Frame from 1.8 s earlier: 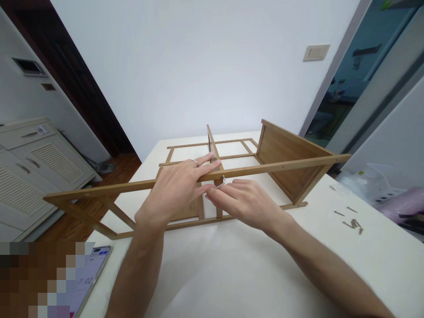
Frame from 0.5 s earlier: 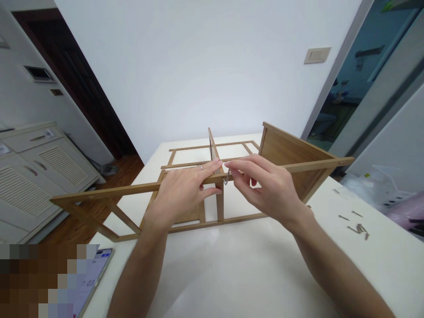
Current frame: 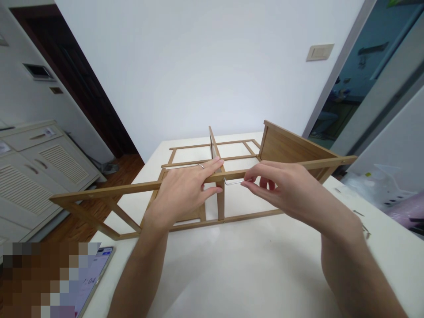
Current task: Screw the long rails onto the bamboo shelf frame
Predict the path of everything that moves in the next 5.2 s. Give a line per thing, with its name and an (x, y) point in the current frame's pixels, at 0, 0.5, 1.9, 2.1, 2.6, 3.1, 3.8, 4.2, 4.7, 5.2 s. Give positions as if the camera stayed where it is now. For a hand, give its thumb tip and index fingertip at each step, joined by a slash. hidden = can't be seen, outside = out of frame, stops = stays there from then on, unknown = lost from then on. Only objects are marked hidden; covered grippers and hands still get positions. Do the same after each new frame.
metal hex key: (234, 184) (224, 184) (230, 181) (234, 183) (244, 190) (228, 185) (227, 184) (226, 185) (224, 186) (221, 192)
right hand: (247, 182)/(251, 187) (229, 202)/(224, 207) (228, 200)/(229, 206) (241, 193)/(242, 197) (244, 182)/(227, 172) (235, 188)/(233, 194) (232, 187)/(233, 195) (229, 188)/(230, 194) (227, 188)/(234, 191) (226, 197)/(220, 198)

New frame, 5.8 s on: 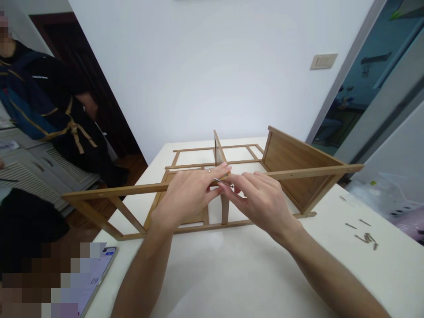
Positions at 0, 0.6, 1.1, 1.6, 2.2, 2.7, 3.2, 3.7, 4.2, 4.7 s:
metal hex key: (223, 183) (231, 179) (240, 186) (232, 189) (228, 190) (224, 187) (214, 188) (228, 185) (225, 183) (223, 181)
right hand: (224, 184)/(228, 187) (234, 179)/(228, 174) (251, 186)/(258, 193) (243, 201)/(239, 206) (230, 194)/(222, 200) (223, 192)/(220, 196) (222, 186)/(216, 190) (230, 187)/(211, 184) (226, 180)/(217, 180) (222, 179)/(238, 192)

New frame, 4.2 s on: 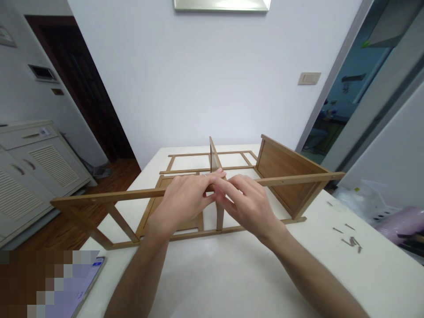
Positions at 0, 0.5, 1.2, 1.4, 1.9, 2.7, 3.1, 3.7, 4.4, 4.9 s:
metal hex key: (221, 188) (219, 186) (218, 184) (219, 184) (222, 185) (227, 186) stops
right hand: (222, 186)/(214, 185) (218, 184)/(233, 197) (217, 184)/(230, 200) (221, 181)/(231, 198) (225, 186)/(216, 181) (228, 176)/(227, 182) (232, 175)/(233, 180) (230, 179)/(229, 181) (229, 178)/(226, 181) (227, 177)/(229, 182)

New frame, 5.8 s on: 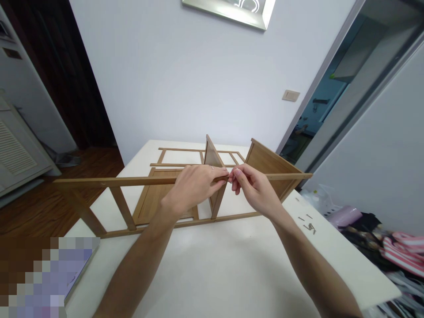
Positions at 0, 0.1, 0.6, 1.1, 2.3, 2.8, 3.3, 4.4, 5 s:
metal hex key: (231, 180) (234, 190) hidden hidden hidden hidden hidden hidden hidden
bamboo shelf frame: (219, 183) (218, 183) (219, 182) (221, 182) (214, 185) (234, 190) stops
brass screw: hidden hidden hidden hidden hidden hidden (306, 221) (271, 244) (221, 230)
left hand: (224, 179)/(226, 181) (223, 180)/(227, 179) (226, 180)/(226, 175) (228, 174)/(228, 175) (185, 215)/(181, 215) (149, 230)/(131, 224) (180, 248)/(171, 240) (259, 254)/(256, 242) (218, 228)/(217, 228)
right hand: (234, 169)/(232, 182) (236, 173)/(234, 187) (260, 191)/(253, 197) (249, 212)/(247, 221) (276, 194)/(284, 197) (286, 192)/(290, 203) (308, 223)/(307, 227) (274, 242)/(270, 242) (224, 234)/(218, 234)

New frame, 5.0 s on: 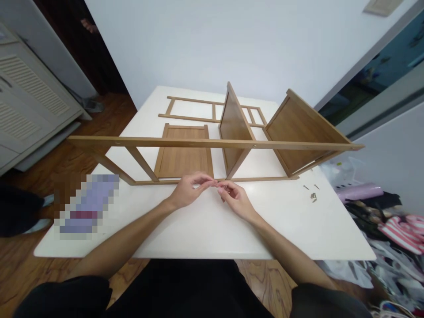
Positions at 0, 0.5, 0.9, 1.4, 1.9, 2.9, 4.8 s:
brass screw: (218, 185) (213, 189) (215, 195) (213, 193) (216, 190) (216, 190) hidden
left hand: (214, 183)/(215, 183) (205, 178)/(206, 176) (209, 184)/(210, 185) (211, 189)/(212, 189) stops
right hand: (218, 189)/(215, 187) (215, 194)/(209, 195) (221, 190)/(215, 192) (218, 195)/(217, 192) (219, 192)/(218, 194) (219, 193)/(218, 196) (222, 182)/(217, 182)

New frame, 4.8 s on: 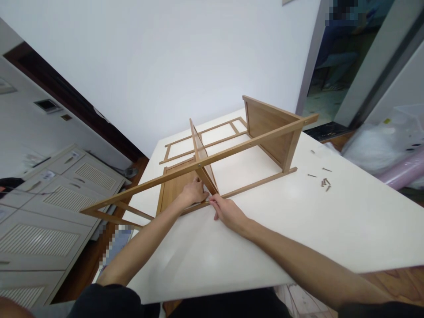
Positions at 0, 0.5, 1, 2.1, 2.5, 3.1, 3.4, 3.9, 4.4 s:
bamboo shelf frame: (204, 167) (204, 167) (204, 167) (204, 167) (204, 167) (206, 170) (203, 168) (202, 175) (203, 174)
bamboo shelf panel: hidden (175, 176) (152, 173) (136, 181) (132, 188) (133, 181) (124, 186) (104, 192) (99, 194)
brass screw: hidden hidden hidden (149, 181) (143, 189) (142, 191) (145, 188) (139, 192) (137, 225)
right hand: (211, 204)/(208, 205) (212, 202)/(210, 204) (203, 203)/(204, 204) (145, 180)/(157, 182) (139, 187)/(150, 188) (138, 188)/(153, 189) (141, 185)/(153, 187) (132, 190)/(149, 191) (139, 226)/(141, 225)

